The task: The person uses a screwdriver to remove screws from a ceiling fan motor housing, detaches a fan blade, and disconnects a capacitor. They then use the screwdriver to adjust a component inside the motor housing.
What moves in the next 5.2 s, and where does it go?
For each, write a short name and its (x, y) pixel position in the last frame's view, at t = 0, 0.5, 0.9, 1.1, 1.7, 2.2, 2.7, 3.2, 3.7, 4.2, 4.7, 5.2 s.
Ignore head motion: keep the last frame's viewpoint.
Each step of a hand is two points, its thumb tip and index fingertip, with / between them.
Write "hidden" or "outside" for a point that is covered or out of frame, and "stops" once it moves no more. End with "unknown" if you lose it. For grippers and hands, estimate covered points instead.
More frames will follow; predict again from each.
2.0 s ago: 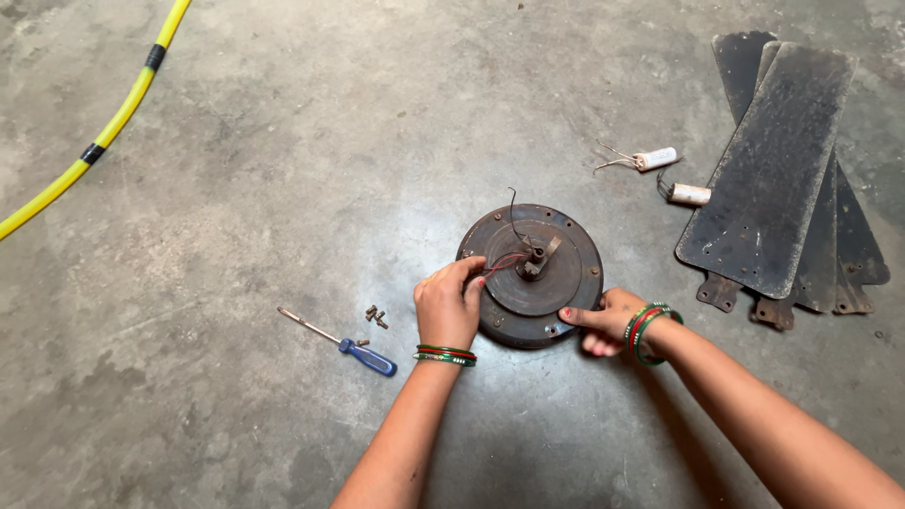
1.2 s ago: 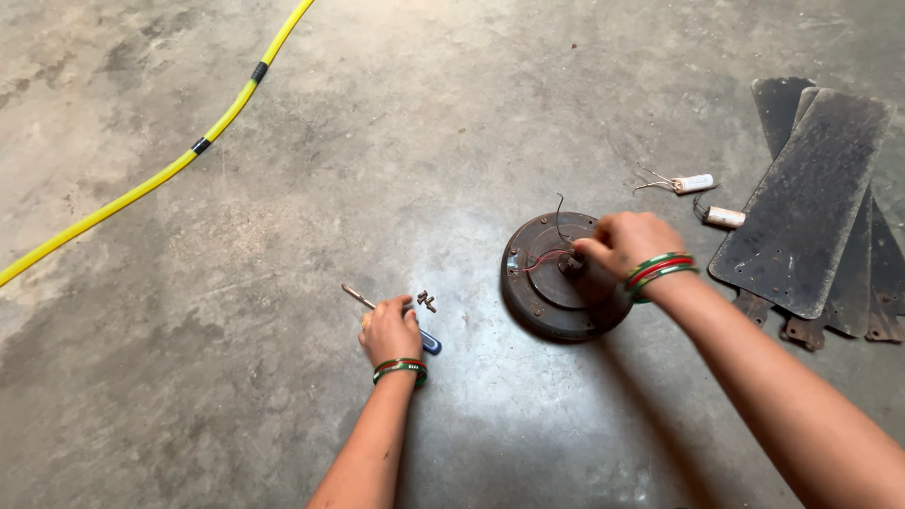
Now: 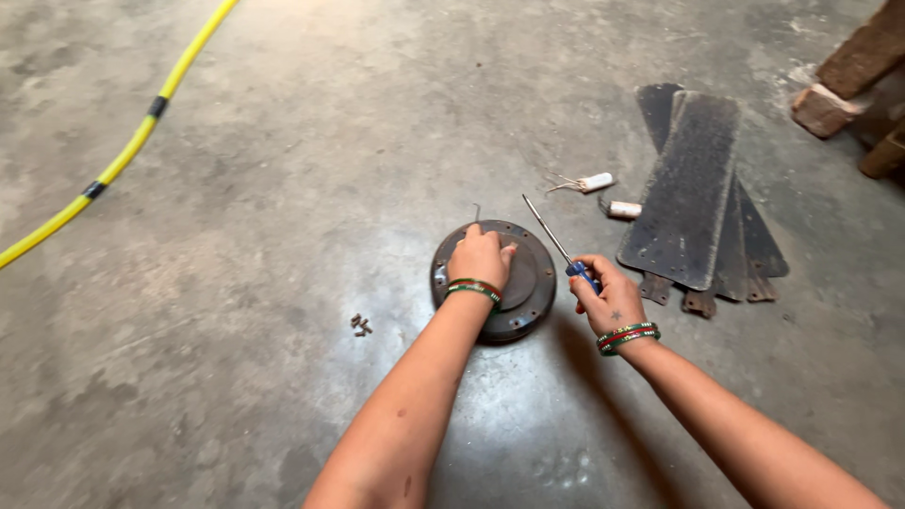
round dark fan motor housing: (493, 281) (492, 281) (474, 259) (466, 258) (465, 250) (467, 247) (467, 246) (467, 250) (476, 254) stops
blue-handled screwdriver: (567, 259) (570, 272) (526, 215) (520, 216) (497, 229) (498, 235) (502, 239) (518, 245) (540, 276) stops
left hand: (514, 248)/(498, 246) (504, 253)/(495, 249) (430, 222)/(436, 224) (425, 217)/(434, 220) (427, 204)/(440, 211) (428, 202)/(441, 208) (429, 202)/(442, 208) (449, 207)/(454, 209) (485, 232)/(484, 231) stops
right hand: (576, 279)/(576, 268) (559, 268)/(554, 276) (525, 239)/(531, 235) (517, 232)/(523, 226) (523, 245)/(520, 230) (523, 248)/(520, 239) (527, 250)/(520, 244) (547, 254)/(541, 254) (561, 292)/(555, 284) (553, 305)/(552, 294) (551, 306)/(549, 293) (555, 287)/(544, 315)

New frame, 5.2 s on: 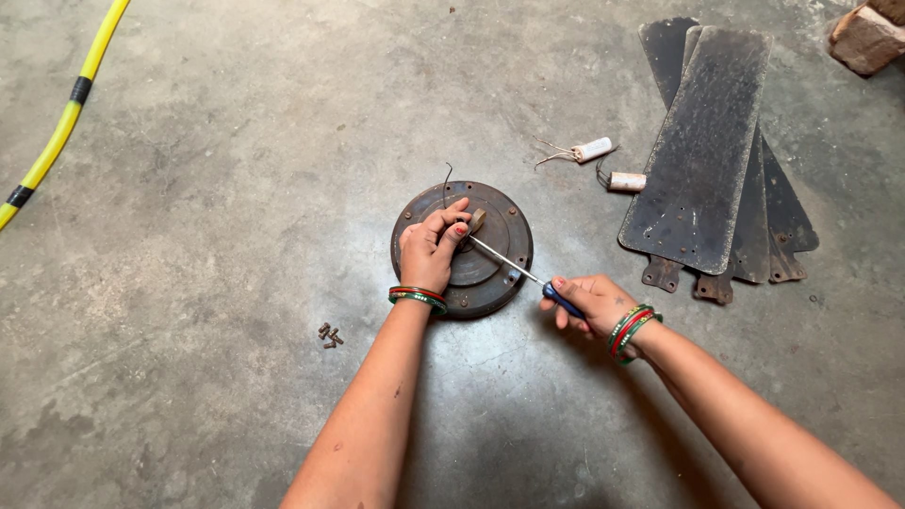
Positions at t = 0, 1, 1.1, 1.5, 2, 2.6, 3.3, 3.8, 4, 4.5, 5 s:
right hand: (553, 279)/(543, 309) (553, 288)/(556, 292) (550, 288)/(551, 299) (550, 292)/(553, 311) (549, 293)/(553, 317) (548, 292)/(551, 317) (544, 283)/(531, 302) (543, 296)/(546, 274) (537, 298)/(540, 278) (529, 300)/(535, 277) (541, 301)/(546, 275)

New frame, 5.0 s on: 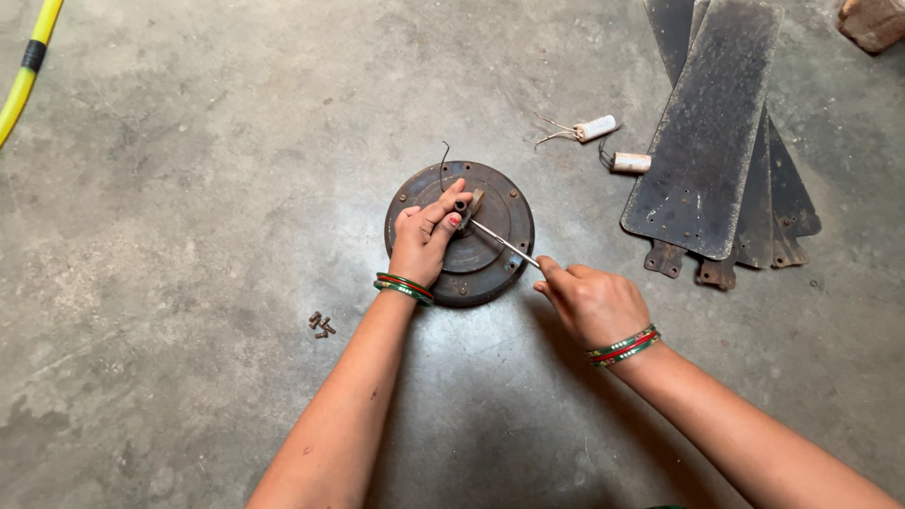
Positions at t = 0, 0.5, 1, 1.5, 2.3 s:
blue-handled screwdriver: (536, 263) (537, 265) (521, 289) (522, 289) (546, 223)
left hand: (458, 216)/(470, 200) (456, 218)/(470, 203) (454, 216)/(462, 203) (451, 216)/(459, 204) (460, 209)/(429, 191)
right hand: (541, 291)/(546, 264) (553, 272)/(537, 278) (526, 300)/(508, 300) (529, 295)/(504, 296) (507, 234)/(530, 230)

